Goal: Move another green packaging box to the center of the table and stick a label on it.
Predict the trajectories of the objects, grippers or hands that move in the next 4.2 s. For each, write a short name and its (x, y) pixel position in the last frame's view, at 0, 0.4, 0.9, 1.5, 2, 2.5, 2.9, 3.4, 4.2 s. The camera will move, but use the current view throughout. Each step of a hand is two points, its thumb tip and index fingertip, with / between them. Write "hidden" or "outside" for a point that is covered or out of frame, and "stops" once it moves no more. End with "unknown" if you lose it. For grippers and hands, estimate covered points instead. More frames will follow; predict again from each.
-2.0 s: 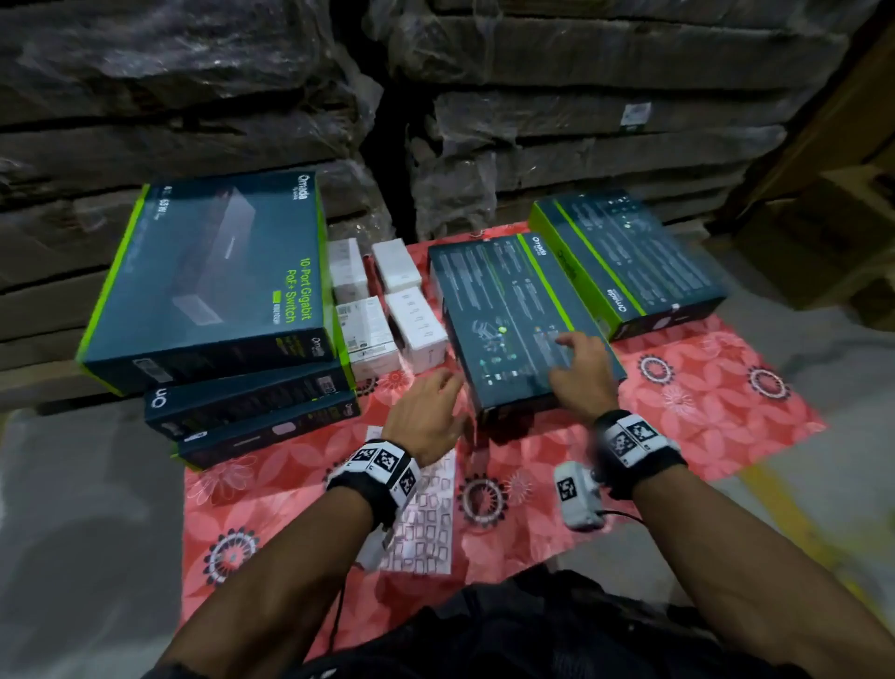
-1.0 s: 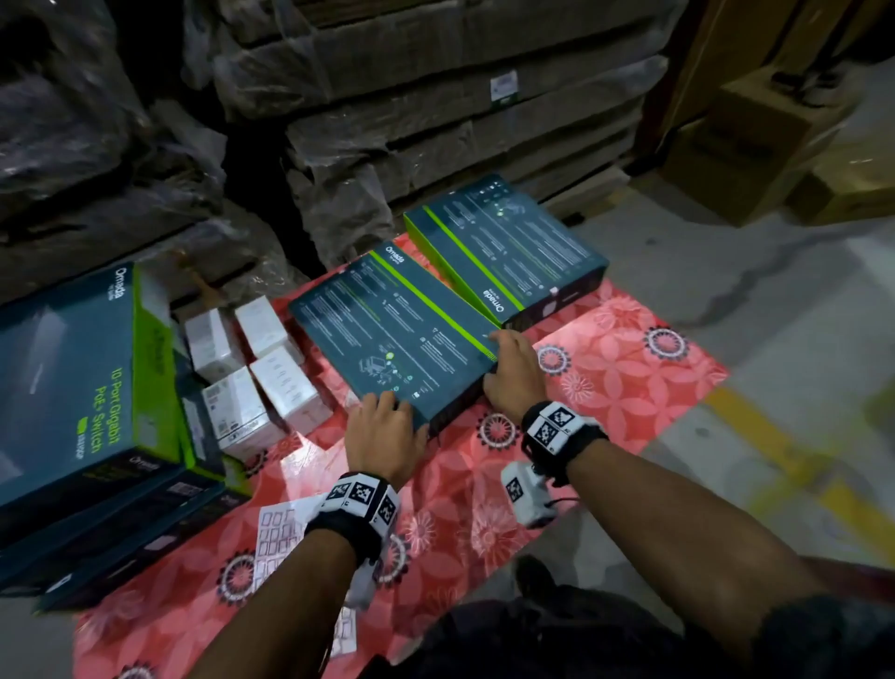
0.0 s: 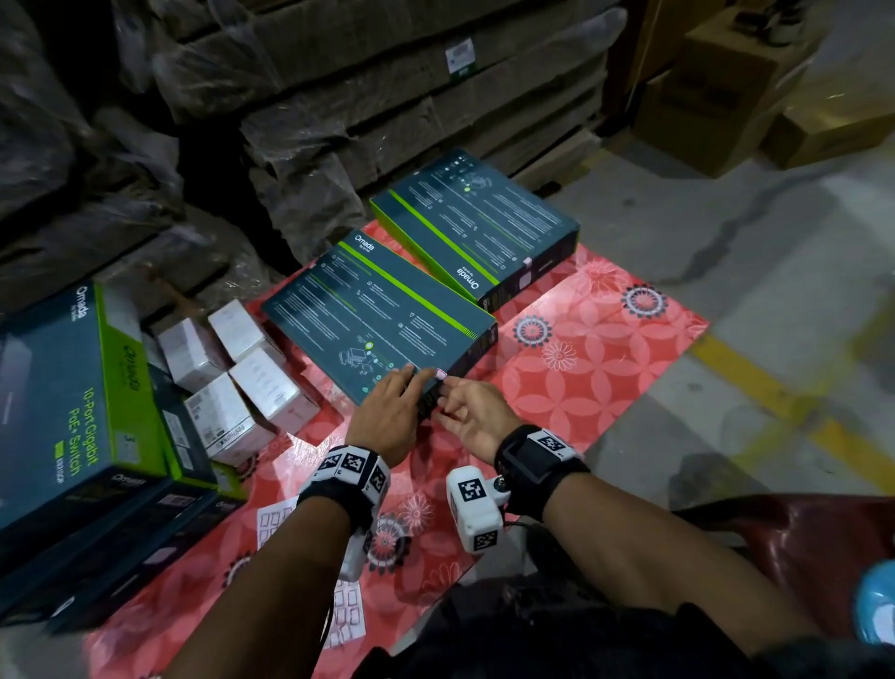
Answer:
left hand: (415, 406)/(427, 365) (415, 412)/(431, 367) (420, 412)/(433, 362) (422, 407)/(435, 362) (422, 404)/(435, 361) (428, 402)/(440, 358) (414, 405)/(412, 359) (415, 404)/(395, 372) (415, 404)/(396, 371)
right hand: (450, 413)/(430, 380) (449, 415)/(428, 380) (450, 413)/(430, 380) (443, 373)/(436, 379) (443, 383)/(438, 381) (441, 378)/(440, 386) stops

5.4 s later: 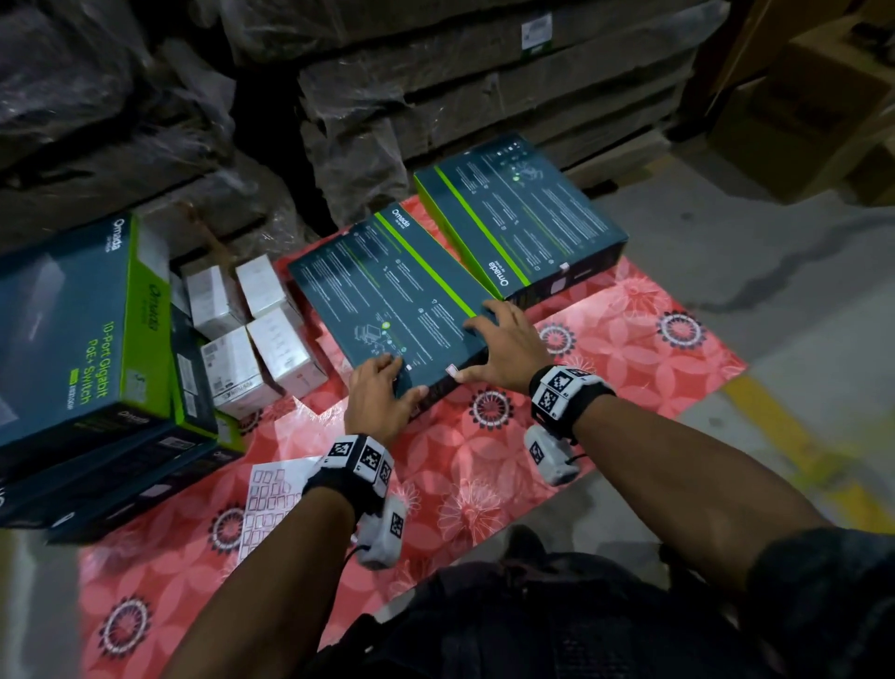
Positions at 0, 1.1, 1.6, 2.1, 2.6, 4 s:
left hand: (422, 385)/(395, 356) (413, 386)/(388, 354) (412, 400)/(413, 371) (410, 399)/(412, 368) (412, 397)/(413, 367) (398, 380)/(377, 358)
right hand: (453, 375)/(468, 328) (439, 378)/(462, 336) (439, 379)/(463, 334) (437, 376)/(463, 334) (439, 379)/(463, 337) (436, 366)/(462, 302)

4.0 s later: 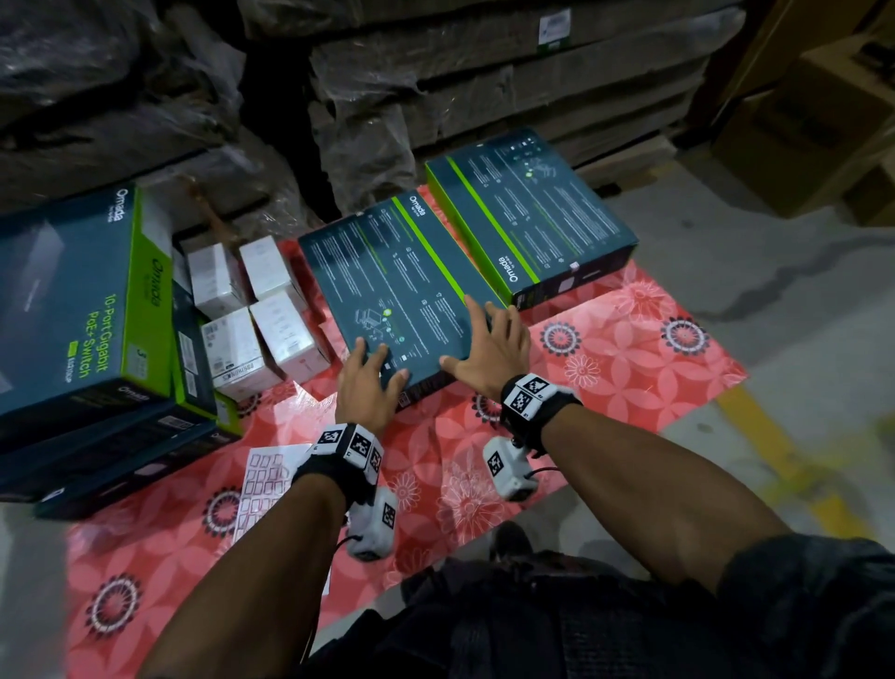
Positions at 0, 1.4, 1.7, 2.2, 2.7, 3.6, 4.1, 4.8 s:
green Omada box with printed back: (401, 291) (401, 291) (404, 294) (414, 341) (417, 340) (412, 295) (456, 242) (519, 137)
small white label sticker: (447, 364) (447, 364) (447, 364) (440, 437) (443, 440) hidden hidden hidden
left hand: (403, 371)/(382, 347) (404, 369)/(379, 343) (406, 371)/(360, 341) (380, 387)/(361, 395) (380, 341)/(368, 358) (369, 319)/(326, 315) (394, 287)/(343, 238) (520, 145)/(459, 142)
right hand: (442, 359)/(471, 296) (446, 367)/(462, 325) (471, 336)/(502, 303) (485, 341)/(507, 367) (433, 315)/(458, 321) (456, 293)/(493, 270) (491, 276)/(555, 229) (590, 119)/(606, 93)

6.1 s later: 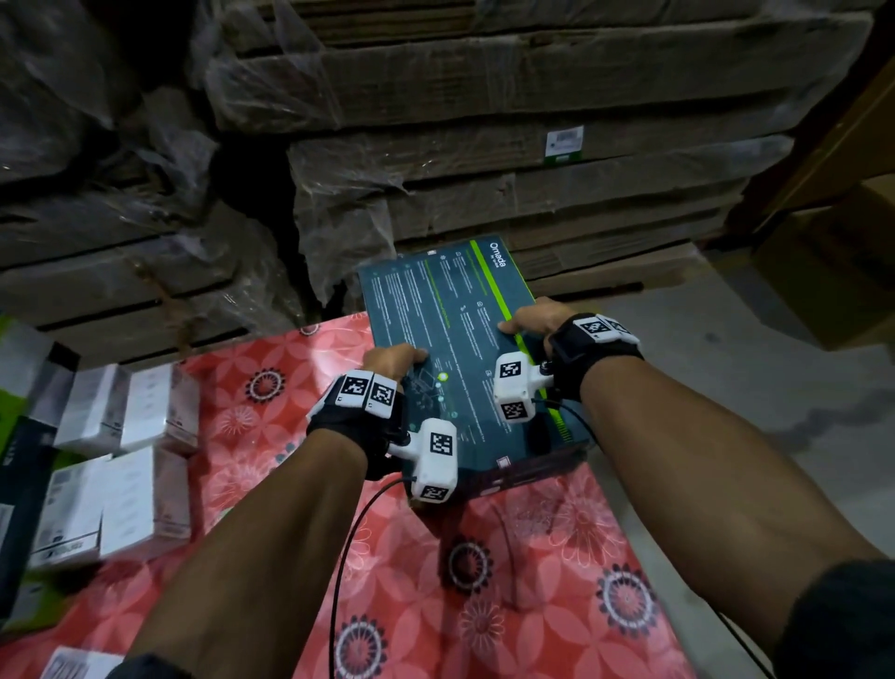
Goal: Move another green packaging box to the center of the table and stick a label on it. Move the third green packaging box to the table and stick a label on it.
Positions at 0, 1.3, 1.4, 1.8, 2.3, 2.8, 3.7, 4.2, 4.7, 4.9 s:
green Omada box with printed back: (466, 357) (527, 319) stops
green Omada 10-port switch box: (17, 371) (17, 371) (17, 371) (92, 392) (109, 398) (52, 274) (304, 327) (349, 402) (347, 411) (340, 416)
small white label sticker: (503, 461) hidden hidden hidden hidden hidden hidden (491, 478) stops
left hand: (426, 358)/(416, 370) outside outside outside outside outside outside (119, 529)/(130, 478) (93, 505)/(109, 461) outside/(37, 417)
right hand: (497, 326)/(517, 323) outside/(61, 441) outside outside outside outside (138, 479)/(186, 421) (274, 507)/(318, 454) (253, 483)/(320, 434) (184, 454)/(280, 418)

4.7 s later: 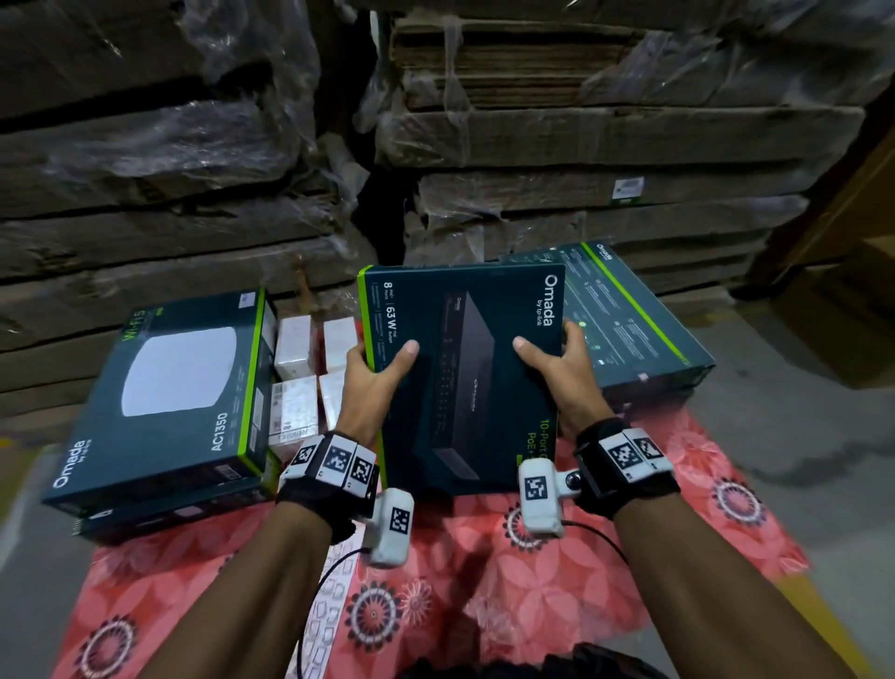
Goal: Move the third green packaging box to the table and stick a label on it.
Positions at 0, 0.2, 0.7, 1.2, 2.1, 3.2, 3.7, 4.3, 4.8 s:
green Omada 10-port switch box: (466, 378) (463, 378) (470, 334) (457, 336) (450, 386) (445, 359) (447, 376) (449, 394) (450, 392)
left hand: (418, 342)/(387, 340) (389, 277)/(371, 294) (392, 261)/(370, 279) (381, 360)/(358, 340) (419, 453)/(388, 426) (397, 335)/(378, 329) (425, 433)/(391, 411) (412, 484)/(387, 448) (286, 534)/(289, 514)
right hand: (511, 342)/(538, 325) (523, 286)/(539, 295) (552, 251)/(570, 279) (525, 358)/(545, 318) (509, 439)/(530, 415) (487, 337)/(517, 324) (485, 425)/(515, 398) (490, 467)/(496, 441) (343, 500)/(332, 492)

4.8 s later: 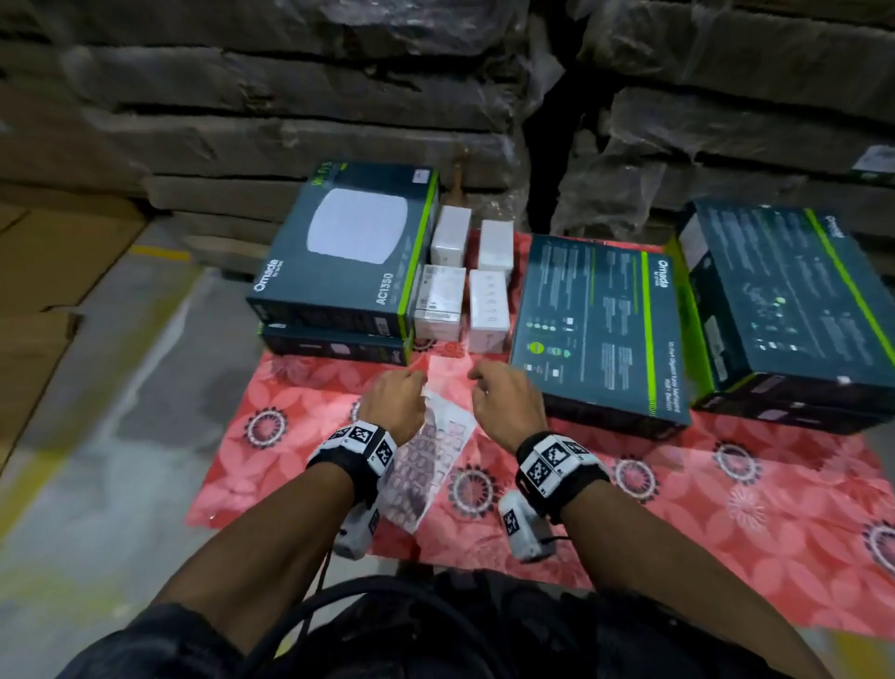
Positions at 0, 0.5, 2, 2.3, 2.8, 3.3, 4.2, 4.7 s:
white sheet of labels: (424, 459) (386, 455) (404, 449) (422, 454) stops
small white label sticker: hidden hidden (452, 397) (504, 345) (658, 383) (677, 384) (625, 407) (618, 410)
left hand: (417, 397)/(421, 382) (421, 435)/(437, 391) (431, 421)/(427, 395) (464, 385)/(462, 372) (541, 394)/(555, 345) (551, 398)/(562, 364) (557, 402)/(604, 380) (559, 414)/(617, 398)
right hand: (479, 386)/(468, 377) (465, 415)/(455, 405) (462, 388)/(452, 395) (518, 347)/(505, 347) (622, 419)/(652, 389) (639, 431)/(671, 385) (597, 432)/(602, 401) (595, 437)/(605, 399)

